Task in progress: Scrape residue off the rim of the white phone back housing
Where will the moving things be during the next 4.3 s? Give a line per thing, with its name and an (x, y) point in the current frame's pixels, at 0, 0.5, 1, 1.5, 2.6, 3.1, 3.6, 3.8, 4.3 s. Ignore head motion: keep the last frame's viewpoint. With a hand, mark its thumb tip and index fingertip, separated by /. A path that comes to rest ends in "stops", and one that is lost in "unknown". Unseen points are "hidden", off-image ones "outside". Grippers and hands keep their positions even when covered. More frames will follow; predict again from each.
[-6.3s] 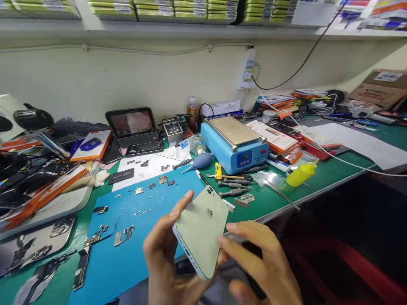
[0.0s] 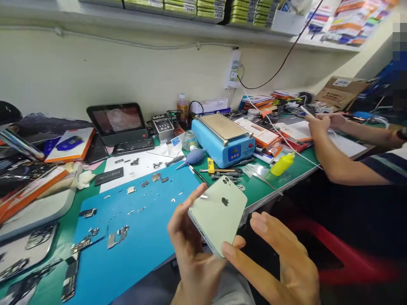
white phone back housing: (218, 215) (220, 213) (229, 223) (233, 241) (241, 235) (217, 235) (216, 236) (233, 229) (243, 224)
left hand: (247, 238)/(192, 199) (248, 241)/(197, 202) (263, 252)/(207, 211) (237, 288)/(200, 246) (285, 259)/(196, 213) (223, 266)/(190, 220) (229, 251)/(199, 215) (237, 232)/(217, 200) (240, 224)/(231, 187)
right hand: (236, 249)/(224, 247) (238, 266)/(221, 241) unknown

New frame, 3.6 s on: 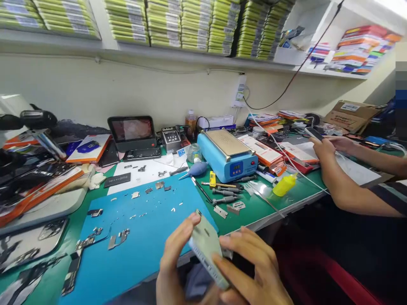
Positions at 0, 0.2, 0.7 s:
white phone back housing: (207, 247) (224, 243) (234, 240)
left hand: (218, 265)/(193, 226) (227, 247)/(210, 212) (231, 240)/(225, 202)

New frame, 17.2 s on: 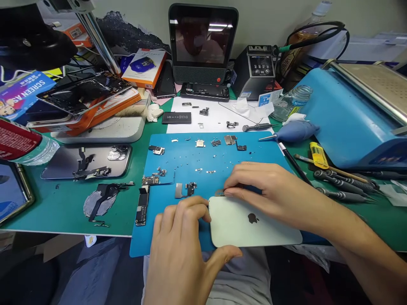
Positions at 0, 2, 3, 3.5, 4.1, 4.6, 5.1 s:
white phone back housing: (253, 222) (258, 224) (261, 227) (260, 225) (259, 222) (255, 224) (252, 224)
yellow squeeze bottle: hidden (317, 249) (400, 247) outside hidden hidden hidden
metal razor blade: (220, 193) (233, 197) (233, 197) (233, 197) (233, 197) (224, 193) (219, 193)
left hand: (237, 237)/(207, 220) (229, 238)/(208, 225) (229, 242)/(208, 227) unknown
right hand: (226, 186)/(225, 195) (313, 257)/(322, 233) (387, 259)/outside outside (273, 204)/(263, 180) (228, 188)/(227, 196) (225, 185)/(223, 194)

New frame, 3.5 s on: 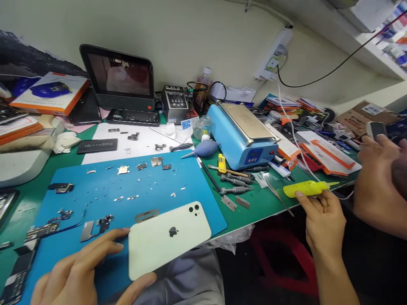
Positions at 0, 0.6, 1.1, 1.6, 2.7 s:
white phone back housing: (171, 230) (172, 228) (163, 232) stops
metal razor blade: (147, 216) (147, 216) (140, 211) (135, 212) (146, 210)
right hand: (303, 187)/(306, 182) (171, 209)/(162, 191) (139, 205)/(141, 214) (136, 204)/(138, 213) (146, 205)/(149, 212)

